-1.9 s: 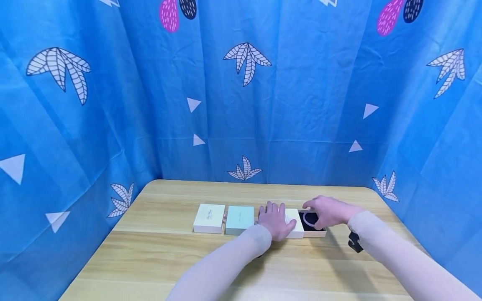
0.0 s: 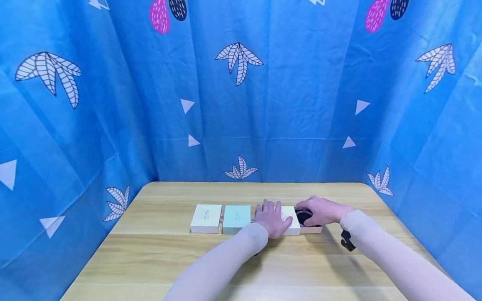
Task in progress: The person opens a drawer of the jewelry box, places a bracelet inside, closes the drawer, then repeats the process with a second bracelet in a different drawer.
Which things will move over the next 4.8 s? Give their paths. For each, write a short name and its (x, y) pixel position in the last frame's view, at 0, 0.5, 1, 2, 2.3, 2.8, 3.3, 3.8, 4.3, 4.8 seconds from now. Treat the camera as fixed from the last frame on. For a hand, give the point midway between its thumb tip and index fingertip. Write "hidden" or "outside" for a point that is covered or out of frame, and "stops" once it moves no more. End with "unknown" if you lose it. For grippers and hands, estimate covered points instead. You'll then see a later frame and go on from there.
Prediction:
right hand: (298, 217) (304, 214) (311, 219) (306, 217) (304, 217) (301, 217) (298, 217) stops

